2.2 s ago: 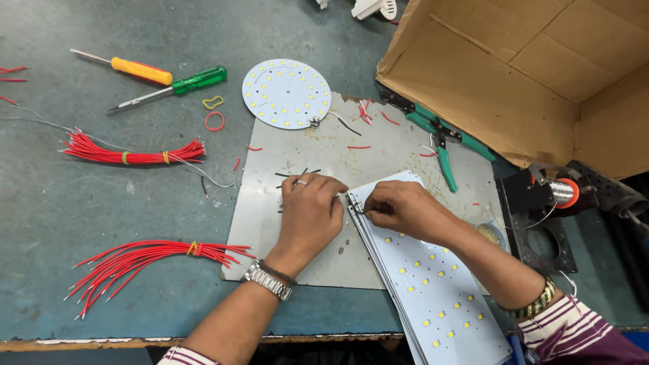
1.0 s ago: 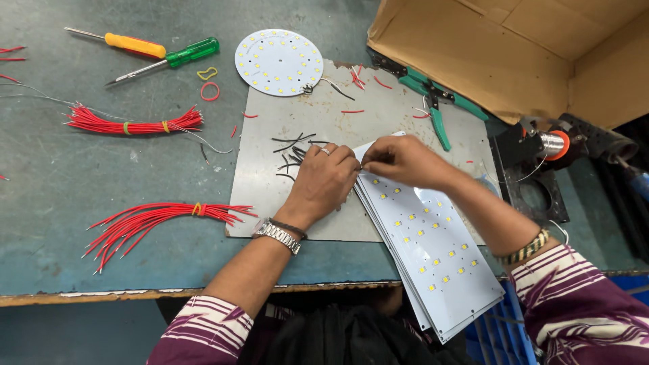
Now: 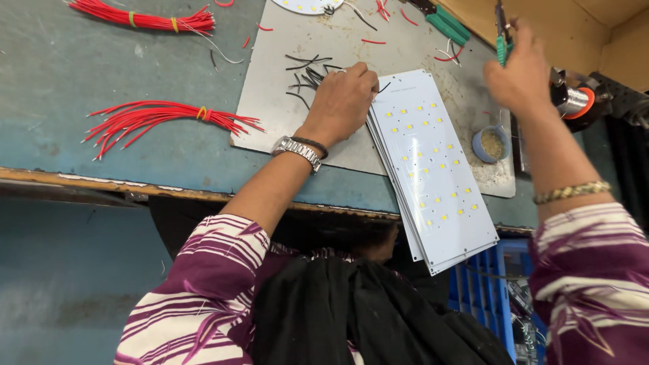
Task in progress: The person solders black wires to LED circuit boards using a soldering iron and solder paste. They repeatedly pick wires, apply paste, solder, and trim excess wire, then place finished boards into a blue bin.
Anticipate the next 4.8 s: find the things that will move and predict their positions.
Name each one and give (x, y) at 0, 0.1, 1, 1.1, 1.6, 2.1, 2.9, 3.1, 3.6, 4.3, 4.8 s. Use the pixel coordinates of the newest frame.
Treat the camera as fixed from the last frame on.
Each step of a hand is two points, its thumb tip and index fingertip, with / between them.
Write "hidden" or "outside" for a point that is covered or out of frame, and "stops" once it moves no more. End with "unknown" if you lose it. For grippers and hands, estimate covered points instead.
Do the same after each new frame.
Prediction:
green-handled wire stripper: (503, 39) (499, 43) (433, 108) (428, 104) (415, 94) (412, 96) (412, 97) stops
left hand: (377, 89)/(375, 88) (379, 89)/(375, 87) (371, 97)/(367, 97) stops
right hand: (481, 54)/(513, 4) (484, 67)/(496, 31) (435, 138)/(407, 119) (427, 135)/(404, 120) (420, 129)/(397, 114) (415, 129)/(400, 126) (417, 128)/(400, 118) (414, 129)/(395, 124) (418, 129)/(394, 121) (416, 134)/(397, 126) (411, 132)/(393, 123)

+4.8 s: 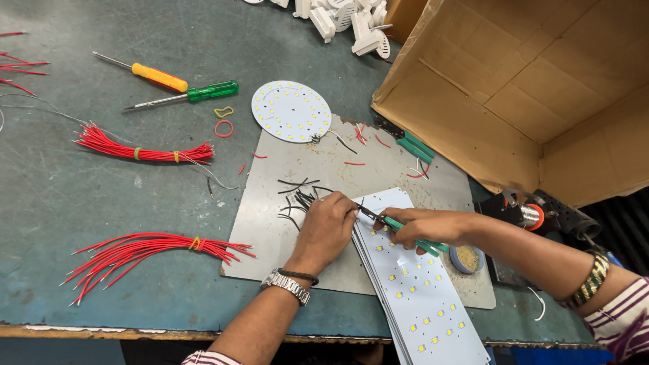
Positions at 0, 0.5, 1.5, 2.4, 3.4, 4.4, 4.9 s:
green-handled wire stripper: (393, 224) (394, 224) (394, 226) (394, 237) (393, 238) (418, 174) (413, 186)
left hand: (354, 211)/(353, 211) (354, 212)/(354, 211) (351, 213)/(349, 212) (352, 216)/(351, 215) (352, 216)/(351, 215) (353, 225)/(350, 222) (352, 228)/(352, 223)
right hand: (396, 242)/(377, 229) (397, 243)/(376, 233) (398, 247)/(378, 232) (402, 260)/(382, 232) (401, 258)/(387, 236) (421, 203)/(420, 170) (402, 204)/(407, 171)

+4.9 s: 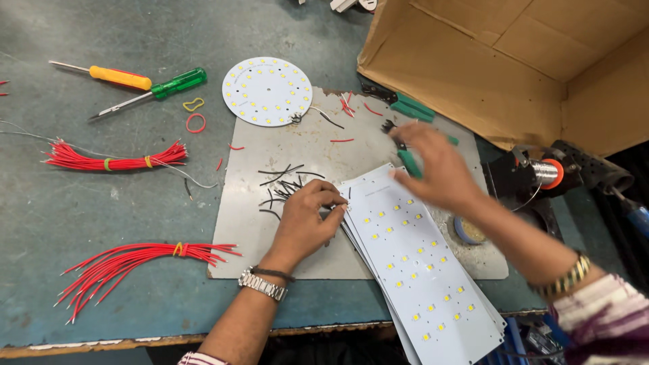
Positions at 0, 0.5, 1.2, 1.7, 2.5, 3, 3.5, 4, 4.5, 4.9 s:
green-handled wire stripper: (408, 154) (417, 142) stops
right hand: (395, 176)/(398, 139) (363, 220)/(359, 182) (362, 216)/(360, 179) stops

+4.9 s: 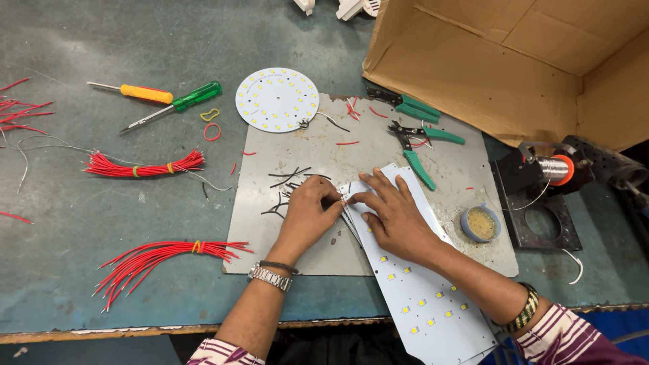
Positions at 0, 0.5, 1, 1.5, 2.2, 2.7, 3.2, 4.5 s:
small blue cup of solder paste: (480, 223) (480, 223) (481, 222) (483, 221) (449, 195) (403, 197) (389, 198) (370, 202)
stack of rectangular white LED boards: (418, 266) (418, 266) (415, 267) (418, 261) (425, 255) (428, 259) (430, 270) (425, 269)
left hand: (341, 204)/(336, 202) (342, 204)/(338, 201) (340, 206)/(337, 200) (343, 202)/(341, 196) (350, 189)/(344, 185) (354, 192)/(351, 190) (351, 207)/(350, 199) (351, 212)/(347, 209)
right hand: (366, 216)/(353, 201) (366, 216)/(354, 203) (440, 211)/(449, 172) (469, 242)/(503, 186) (440, 215)/(478, 150) (399, 216)/(420, 147) (389, 218)/(409, 146) (377, 224)/(380, 162)

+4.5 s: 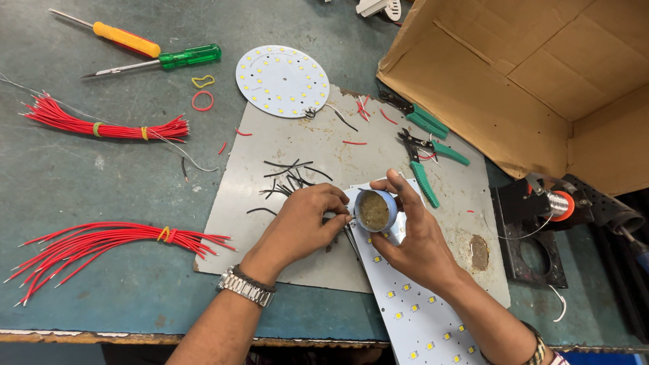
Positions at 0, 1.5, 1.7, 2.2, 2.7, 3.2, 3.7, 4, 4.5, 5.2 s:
small blue cup of solder paste: (375, 211) (379, 220) (378, 222) (375, 213) (382, 206) (384, 214) (420, 195) (446, 193) (452, 195) (452, 195)
stack of rectangular white LED boards: (420, 292) (420, 290) (420, 291) (421, 290) (421, 286) (418, 285) (414, 281) (412, 283) (408, 287) (396, 294)
left hand: (347, 219)/(341, 215) (348, 217)/(343, 214) (348, 216)/(346, 209) (348, 218)/(346, 208) (349, 217)/(346, 209) (349, 216)/(346, 208) (341, 221)/(338, 217) (338, 222)/(335, 219) (332, 228)/(328, 222) (322, 225)/(323, 218)
right hand: (372, 236)/(393, 169) (381, 244)/(399, 170) (383, 243)/(387, 178) (370, 238)/(400, 156) (381, 231)/(407, 151) (392, 235)/(397, 165) (412, 212)/(448, 164) (434, 205)/(475, 167) (380, 301)/(375, 254) (619, 299)/(639, 302)

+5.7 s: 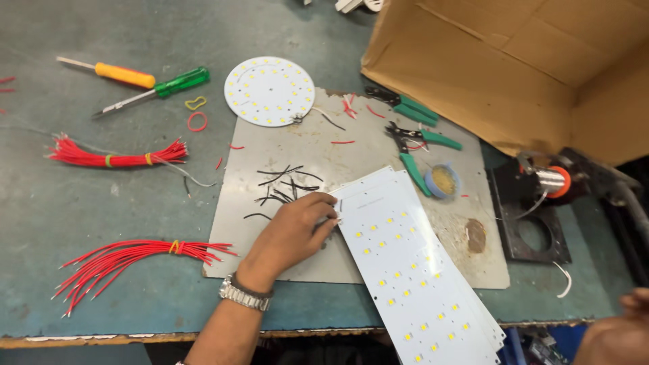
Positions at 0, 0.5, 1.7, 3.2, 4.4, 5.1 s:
blue-handled soldering iron: (637, 211) (407, 251) (405, 252) (603, 324) (642, 351) (408, 230)
stack of rectangular white LED boards: (414, 272) (408, 267) (408, 267) (408, 267) (408, 267) (401, 268)
left hand: (335, 222)/(332, 213) (343, 226)/(338, 221) (336, 226)/(332, 227) (274, 100)/(214, 55) outside (328, 221)/(327, 210)
right hand: (644, 298)/(633, 284) (462, 287)/(460, 269) (460, 285)/(460, 272) (606, 337)/(590, 321) outside/(595, 352) (384, 280)/(389, 233)

